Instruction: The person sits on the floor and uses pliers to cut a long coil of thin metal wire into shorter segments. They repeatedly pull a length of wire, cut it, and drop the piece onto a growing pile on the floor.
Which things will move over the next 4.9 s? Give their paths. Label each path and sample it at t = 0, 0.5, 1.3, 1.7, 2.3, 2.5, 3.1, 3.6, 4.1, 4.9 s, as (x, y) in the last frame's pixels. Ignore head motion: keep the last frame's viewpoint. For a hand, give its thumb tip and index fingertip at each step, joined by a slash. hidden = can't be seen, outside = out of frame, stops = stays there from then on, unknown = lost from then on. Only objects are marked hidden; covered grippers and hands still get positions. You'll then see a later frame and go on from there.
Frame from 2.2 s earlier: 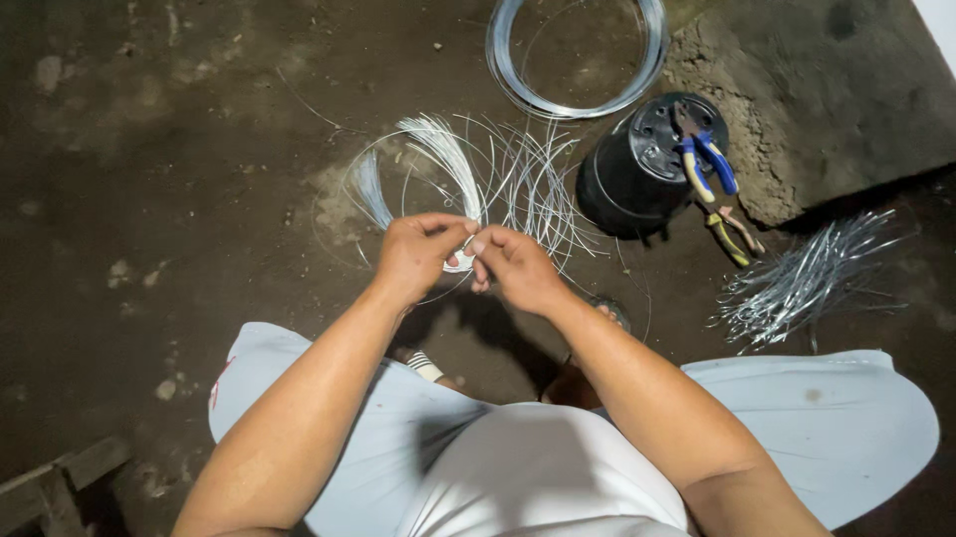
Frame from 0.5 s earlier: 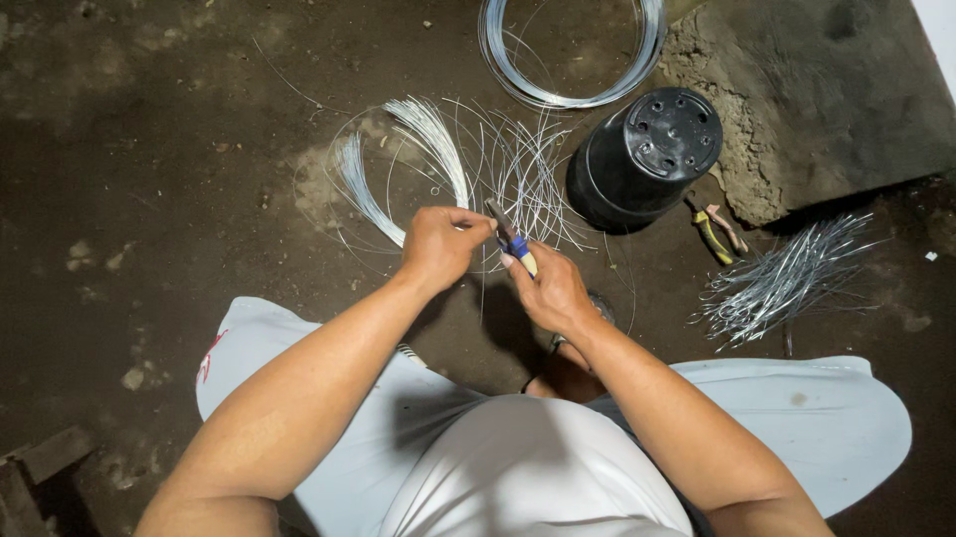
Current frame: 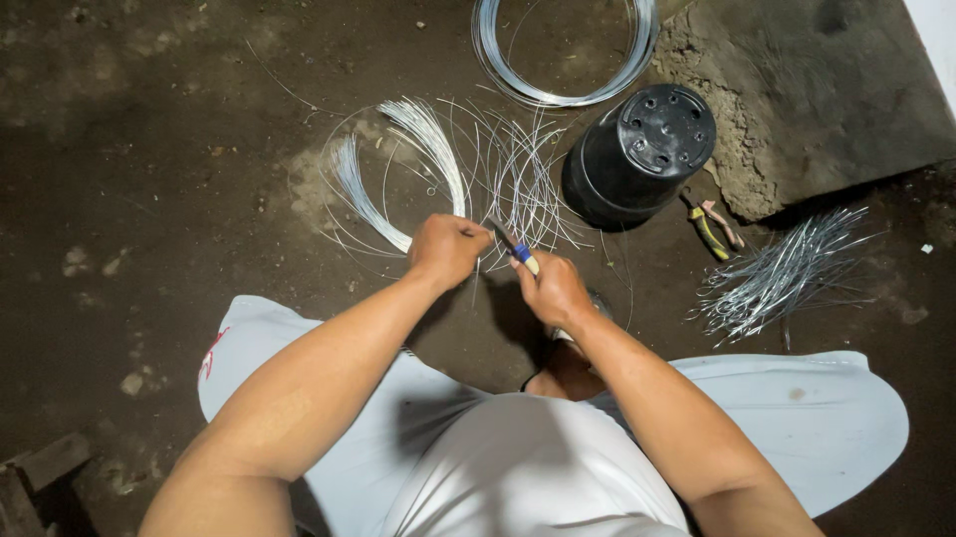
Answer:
blue and cream handled pliers: (520, 254) (546, 277) (667, 141) (670, 143) (665, 155) stops
small bunch of thin wire strands: (490, 234) (473, 219) (256, 109) (187, 137) (87, 179) (150, 159) (300, 212) (411, 219) (419, 226) (378, 143)
left hand: (488, 236)/(483, 235) (472, 218)/(470, 218) (204, 85)/(207, 81) unknown
right hand: (516, 262)/(526, 271) (540, 280)/(547, 288) (656, 156)/(697, 145) (655, 158)/(701, 135) (600, 142)/(625, 109) (475, 181)/(474, 164) (379, 245)/(374, 241) (420, 224)/(413, 198) (420, 234)/(393, 198) (397, 251)/(391, 267)

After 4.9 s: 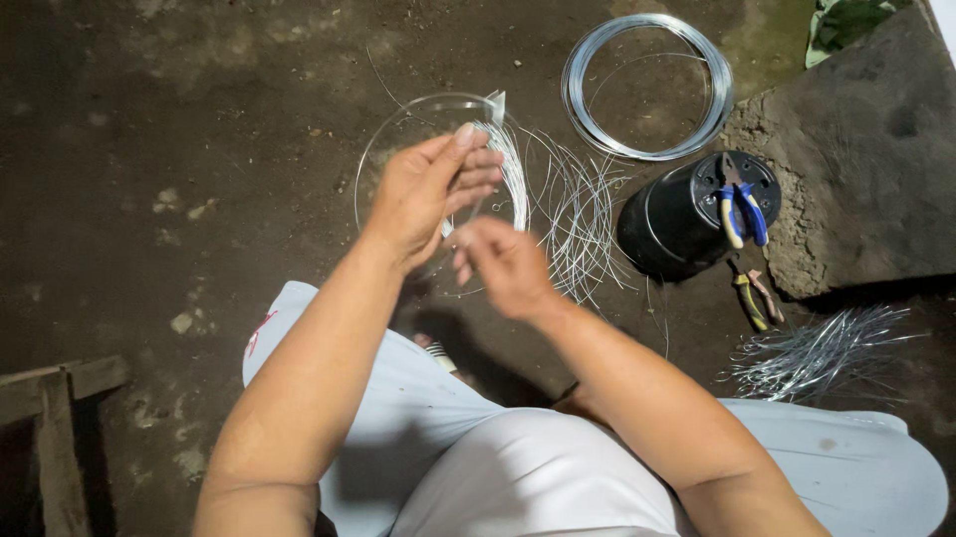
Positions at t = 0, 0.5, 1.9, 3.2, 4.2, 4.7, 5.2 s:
blue and cream handled pliers: (736, 197) (736, 197) (736, 197) (736, 197) (591, 257) (577, 257) (580, 265)
small bunch of thin wire strands: (478, 134) (557, 207) (531, 226) (533, 255) (545, 237) (550, 241) (551, 247)
left hand: (462, 144)/(484, 148) (512, 233)/(512, 233) (496, 238)/(494, 234) (538, 229)/(543, 231) (547, 224)/(546, 230) (551, 236)/(547, 243) (554, 245)/(549, 253)
right hand: (468, 237)/(457, 251) (609, 163)/(594, 170) (591, 198)/(583, 207) (553, 264)/(548, 263) (575, 279)/(584, 301) (559, 275)/(569, 287) (564, 278)/(567, 274)

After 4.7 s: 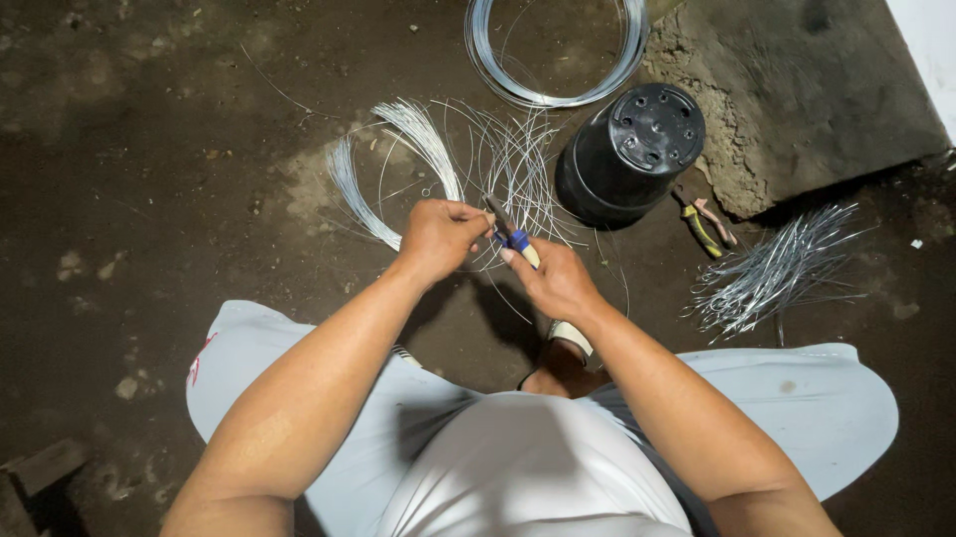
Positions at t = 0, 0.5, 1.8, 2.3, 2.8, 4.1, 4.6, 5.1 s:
blue and cream handled pliers: (514, 239) (520, 245) (676, 135) (673, 138) (663, 150) stops
small bunch of thin wire strands: (491, 224) (494, 230) hidden hidden (112, 57) (478, 175) (412, 192) (391, 146)
right hand: (507, 256)/(522, 265) (514, 258)/(516, 253) (666, 149)/(707, 133) (663, 151)/(703, 137) (575, 129)/(588, 103) (488, 165)/(485, 143) (432, 248)/(414, 237) (423, 243)/(413, 252)

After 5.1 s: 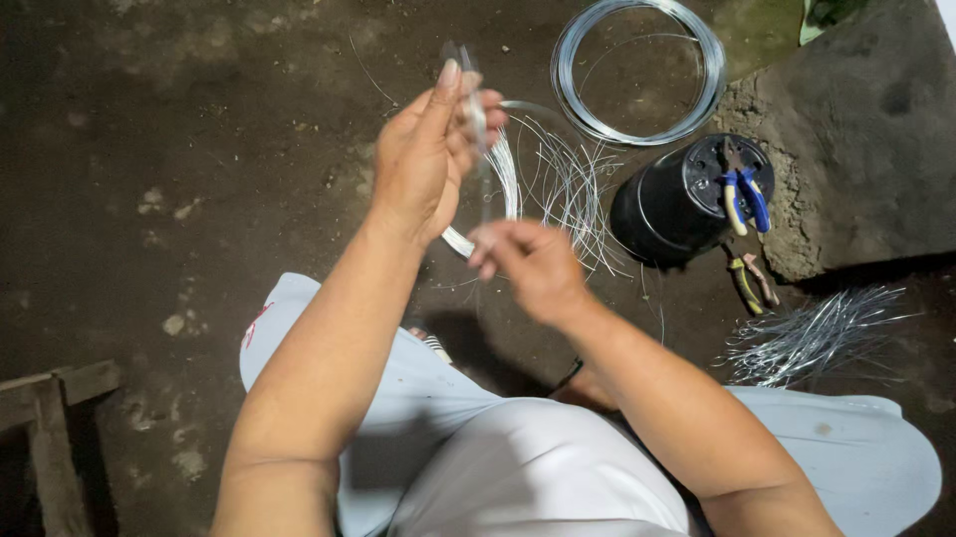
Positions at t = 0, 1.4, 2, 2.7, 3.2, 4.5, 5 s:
small bunch of thin wire strands: (478, 142) (574, 190) (570, 198) (556, 216) (555, 223) (481, 160) (476, 174)
left hand: (447, 86)/(474, 88) (538, 218)/(538, 218) (535, 223)/(538, 228) (538, 234)/(538, 239) (542, 233)/(540, 230) (470, 174)/(473, 176) (471, 176)/(475, 183)
right hand: (486, 237)/(473, 244) (627, 151)/(611, 163) (614, 162)/(599, 176) (585, 190)/(577, 163) (583, 201)/(577, 165) (615, 230)/(609, 209) (502, 339)/(494, 339)

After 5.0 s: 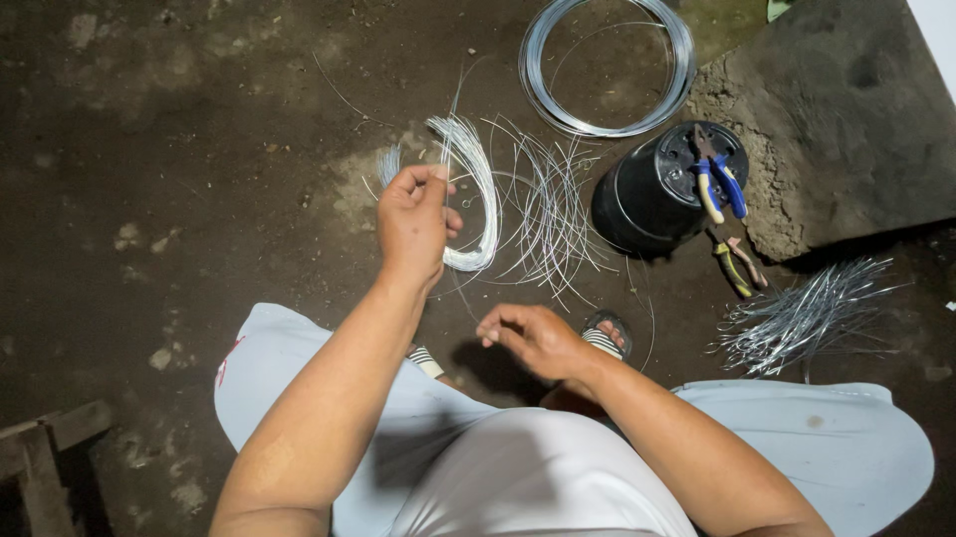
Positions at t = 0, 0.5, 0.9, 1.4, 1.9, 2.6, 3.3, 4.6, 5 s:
blue and cream handled pliers: (713, 170) (713, 170) (713, 170) (713, 170) (713, 170) (713, 170) (713, 170) (542, 234) (539, 222)
small bunch of thin wire strands: (447, 167) (449, 148) (457, 153) (467, 157) (512, 178) (523, 195) (519, 188) (507, 187) (513, 199)
left hand: (441, 169)/(446, 176) (448, 159)/(451, 168) (452, 162)/(455, 169) (463, 169)/(467, 173) (496, 195)/(500, 199) (513, 207)/(512, 206) (509, 198)/(510, 195) (497, 196)/(497, 196) (512, 204)/(511, 203)
right hand: (490, 333)/(482, 333) (494, 357)/(486, 359) (498, 352)/(491, 353) (502, 346)/(497, 348) (550, 201)/(531, 198) (536, 183)/(531, 194) (534, 183)/(526, 188) (539, 258)/(532, 259) (535, 243)/(543, 258)

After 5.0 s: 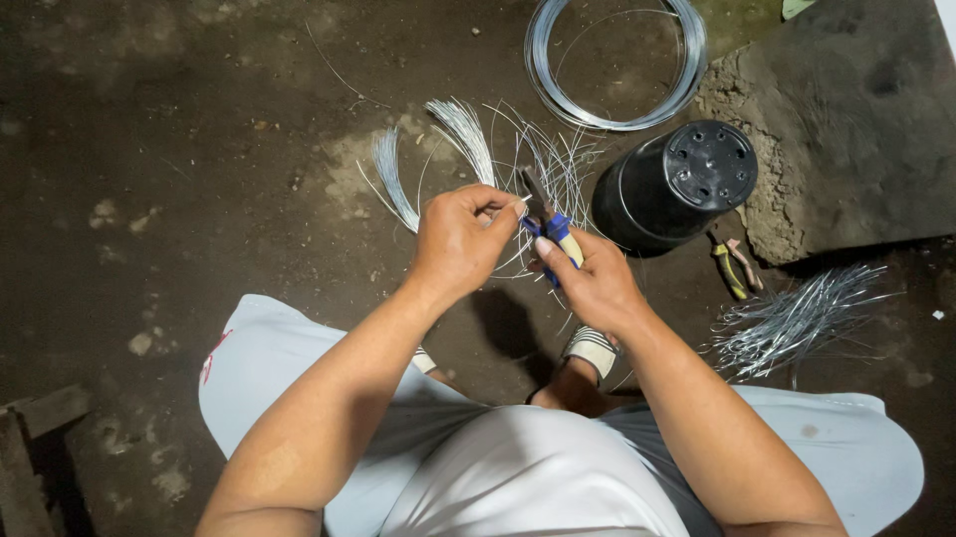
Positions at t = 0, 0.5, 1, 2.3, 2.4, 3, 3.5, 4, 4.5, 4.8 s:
blue and cream handled pliers: (548, 227) (550, 230) (570, 237) (722, 180) stops
small bunch of thin wire strands: (521, 201) (522, 209) (540, 213) (518, 163) (506, 155) (453, 264) (517, 154) (571, 198) stops
left hand: (520, 206)/(519, 205) (521, 208)/(518, 209) (538, 215)/(536, 215) (502, 164)/(508, 162) (497, 155)/(504, 152) (368, 110)/(368, 107) (313, 82)/(368, 102) (568, 245)/(560, 238) (555, 237)/(555, 227) (547, 231)/(547, 236)
right hand: (540, 247)/(546, 261) (539, 251)/(547, 260) (557, 250)/(566, 273) (596, 209)/(593, 191) (528, 246)/(518, 214) (463, 275)/(457, 279) (522, 215)/(510, 224) (587, 168)/(574, 164) (606, 164)/(592, 160) (603, 162)/(589, 159)

